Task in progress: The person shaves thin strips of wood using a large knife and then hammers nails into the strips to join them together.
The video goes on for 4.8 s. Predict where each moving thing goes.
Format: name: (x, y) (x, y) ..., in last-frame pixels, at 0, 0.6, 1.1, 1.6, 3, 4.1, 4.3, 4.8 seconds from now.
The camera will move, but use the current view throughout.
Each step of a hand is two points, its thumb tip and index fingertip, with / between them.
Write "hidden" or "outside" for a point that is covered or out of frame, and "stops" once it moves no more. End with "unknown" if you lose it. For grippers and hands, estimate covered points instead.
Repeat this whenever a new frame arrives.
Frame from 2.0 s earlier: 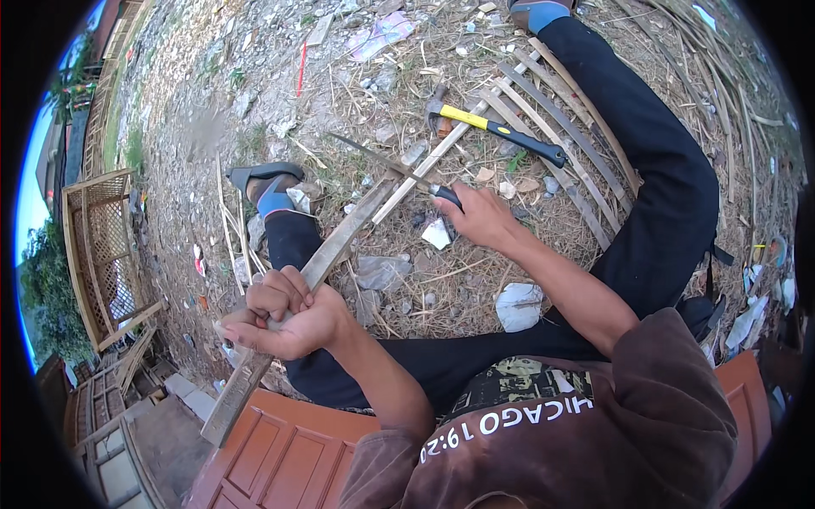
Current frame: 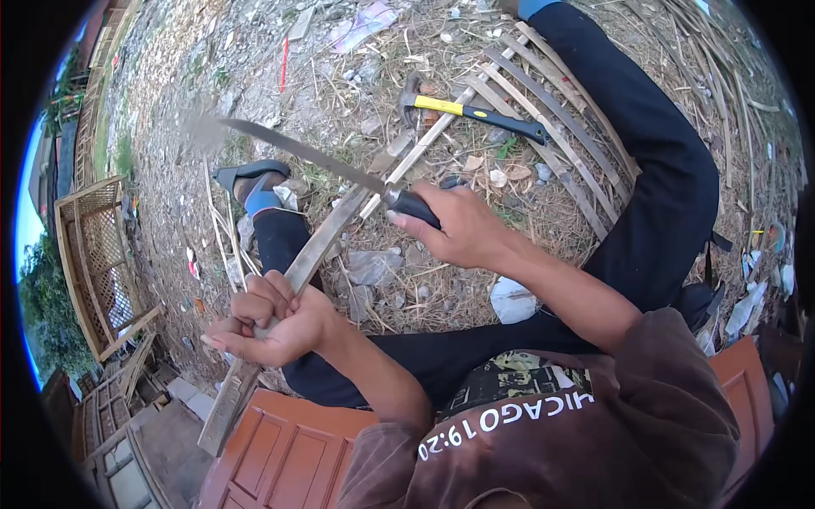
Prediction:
long thin wooden strip: (307, 262) (322, 257) (328, 258) (312, 254) (324, 247) (342, 250) (332, 254) (344, 255)
large black-handled knife: (350, 173) (400, 178) (351, 212) (428, 149) (426, 143) (441, 141) (429, 148) (437, 142)
left hand: (205, 338)/(248, 330) (240, 381)/(272, 345) (249, 386)/(286, 346) (240, 371)/(270, 337) (257, 387)/(284, 334) (298, 393)/(309, 339) (288, 390)/(303, 338) (302, 399)/(310, 342)
right hand: (400, 220)/(410, 206) (424, 202)/(427, 181) (416, 211)/(419, 191) (454, 151)/(446, 177) (445, 149)/(437, 145) (454, 149)/(446, 145) stops

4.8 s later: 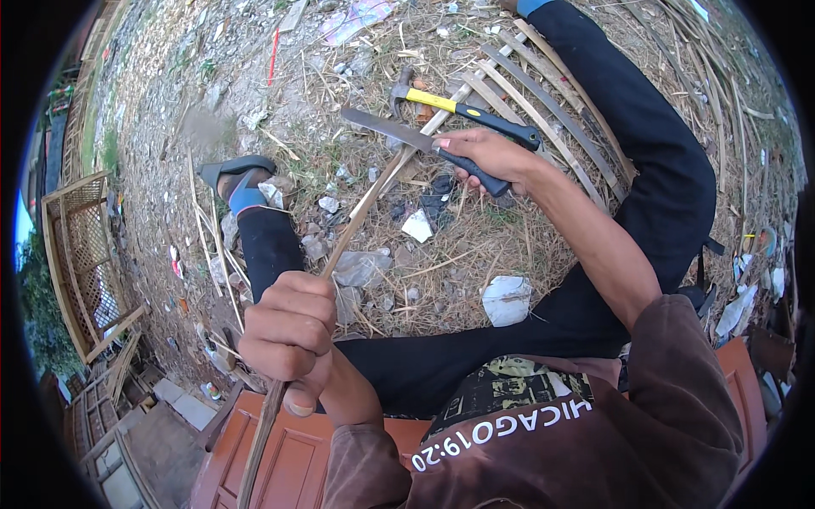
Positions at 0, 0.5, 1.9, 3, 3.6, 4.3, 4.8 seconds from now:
long thin wooden strip: (330, 266) (327, 267) (340, 266) (297, 249) (301, 248) (310, 246) (302, 247)
large black-handled knife: (424, 143) (419, 153) (406, 168) (409, 153) (307, 215) (417, 157) (345, 194)
left hand: (293, 421)/(297, 357) (295, 411)/(297, 354) (315, 413)/(312, 356) (194, 308)/(249, 317) (190, 307)/(249, 317) (197, 315)/(255, 323) (200, 332)/(251, 331)
right hand: (442, 150)/(431, 148) (444, 152)/(433, 151) (425, 171)/(413, 173) (423, 176)/(420, 170) (375, 259)/(370, 217) (440, 197)/(438, 174) (418, 211)/(411, 190)

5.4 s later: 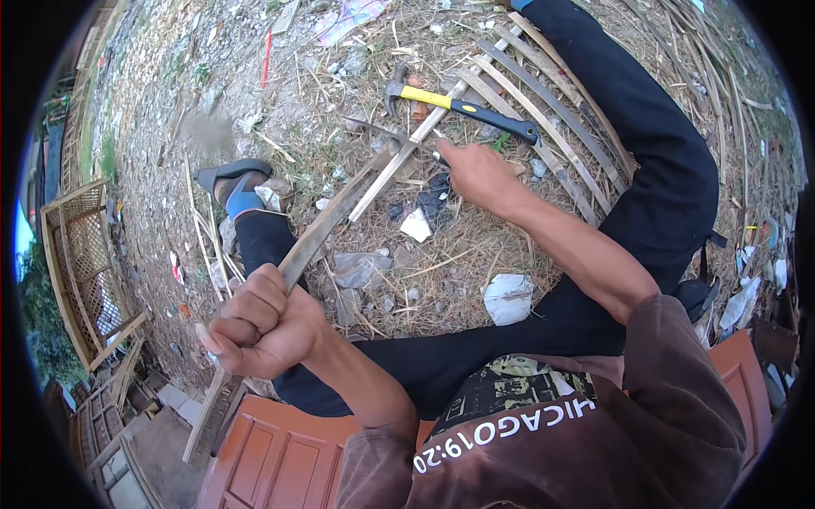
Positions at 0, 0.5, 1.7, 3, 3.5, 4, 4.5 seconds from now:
long thin wooden strip: (297, 260) (285, 259) (252, 246) (255, 260) (255, 257) stops
large black-handled knife: (410, 143) (352, 187) (311, 234) (304, 225) (336, 178) (349, 175) (372, 159)
left hand: (200, 339)/(250, 339) (181, 323)/(235, 332) (162, 328)/(195, 292) (179, 340)/(215, 292) (176, 336)/(209, 282) (181, 334)/(207, 276) (176, 331)/(206, 271)
right hand: (440, 182)/(434, 161) (422, 201)/(412, 179) (376, 250)/(368, 231) (386, 229)/(375, 213) (398, 199)/(393, 186) (416, 202)/(411, 189) (427, 185)/(423, 172)

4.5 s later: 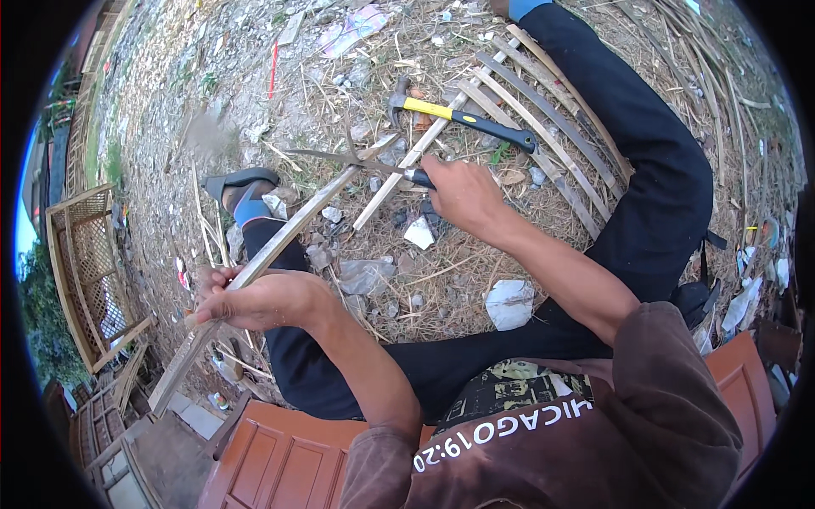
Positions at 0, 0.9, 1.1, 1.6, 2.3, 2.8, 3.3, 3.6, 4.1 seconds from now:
long thin wooden strip: (269, 252) (259, 239) (255, 235) (259, 248) (261, 252) (260, 251) (273, 250) (283, 256) (248, 263)
large black-handled knife: (378, 165) (396, 156) (394, 156) (323, 203) (329, 210) (343, 179) (406, 151) (420, 153) (390, 143)
left hand: (186, 324)/(217, 269) (170, 337)/(191, 283) (154, 327)/(188, 286) (147, 347)/(189, 318) (153, 347)/(202, 321) (153, 348)/(214, 318) (158, 347)/(217, 324) (178, 366)/(217, 331) (163, 344)/(198, 320)
right hand: (431, 191)/(427, 178) (436, 194)/(441, 186) (433, 196)/(441, 189) (387, 231)/(390, 213) (397, 222)/(391, 202) (420, 197)/(413, 182) (440, 189)/(439, 183) (446, 186)/(443, 183) (438, 181)/(445, 173)

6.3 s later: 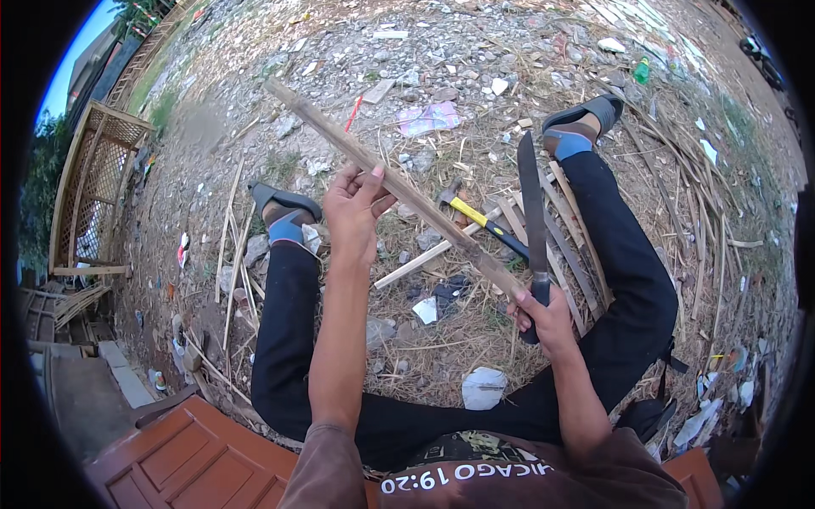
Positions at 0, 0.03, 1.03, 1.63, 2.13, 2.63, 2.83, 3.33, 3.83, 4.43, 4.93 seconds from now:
long thin wooden strip: (405, 192) (405, 194) (394, 204) (382, 258) (410, 245) (372, 263) (392, 261) (440, 259) (450, 275) (494, 286) (525, 301)
large black-handled knife: (535, 235) (537, 234) (532, 237) (521, 283) (540, 221) (606, 150) (688, 194) (689, 244) stops
yellow and black claw hammer: (490, 225) (490, 225) (490, 225) (490, 225) (490, 225) (490, 225) (490, 225) (490, 225) (491, 228) (582, 274) (647, 312)
left hand: (378, 169)/(375, 163) (378, 169)/(375, 164) (376, 182)/(376, 176) (355, 199)/(355, 198) (412, 230)/(402, 224) (363, 242)/(359, 237) (369, 234)/(368, 232) (433, 242)/(415, 230) (466, 274)/(454, 269) (518, 308)/(514, 299) (510, 308)/(507, 302)
right hand: (517, 292)/(519, 298) (517, 293)/(519, 299) (509, 295)/(515, 290) (513, 289)/(516, 283) (544, 273)/(554, 254) (632, 195)/(638, 179) (692, 228)/(700, 218) (599, 316)/(596, 303) (546, 293)/(547, 277) (595, 324)/(600, 303) (639, 354)/(655, 338)

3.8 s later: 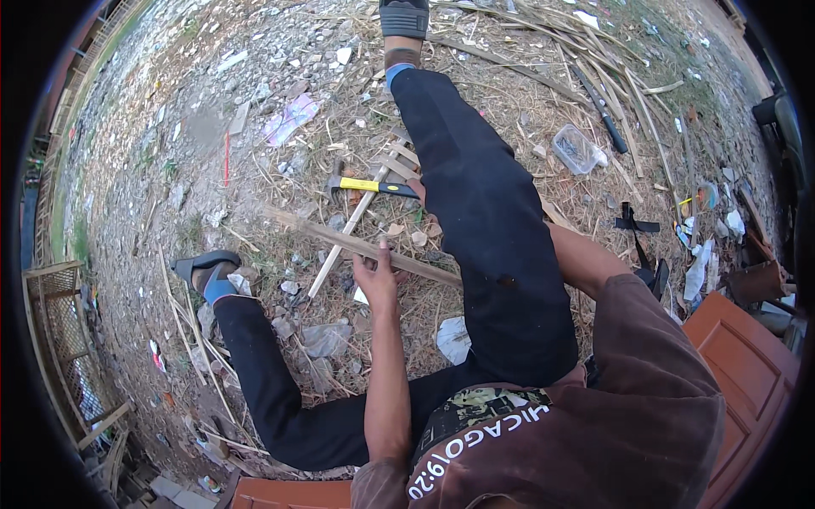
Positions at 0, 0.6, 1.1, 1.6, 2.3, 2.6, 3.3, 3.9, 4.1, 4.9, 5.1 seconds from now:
long thin wooden strip: (369, 249) (416, 238) (456, 237) (471, 257) (407, 203) (410, 206) (463, 248) (464, 253) (511, 228) (401, 197) (429, 215)
yellow and black claw hammer: (386, 187) (496, 186) (582, 190) (589, 204) (598, 191) (596, 195) (592, 197) (587, 202) (599, 204) (581, 183) (566, 174)
left hand: (383, 241)/(372, 242) (449, 248)/(443, 241) (443, 251)/(438, 247) (440, 250)/(434, 248) (458, 242)/(456, 238) (456, 247)/(453, 240) (442, 258)/(442, 254) (436, 260)/(435, 255) (450, 251)/(450, 246) (457, 247)/(456, 241) (457, 240)/(456, 234)
right hand: (466, 220)/(460, 205) (536, 226)/(530, 204) (598, 234)/(606, 212) (598, 246)/(605, 229) (609, 232)/(618, 221) (606, 235)/(616, 223) (601, 236)/(614, 223) (598, 241)/(609, 228) (607, 243)/(618, 232) (595, 223)/(606, 207) (586, 214)/(597, 196)

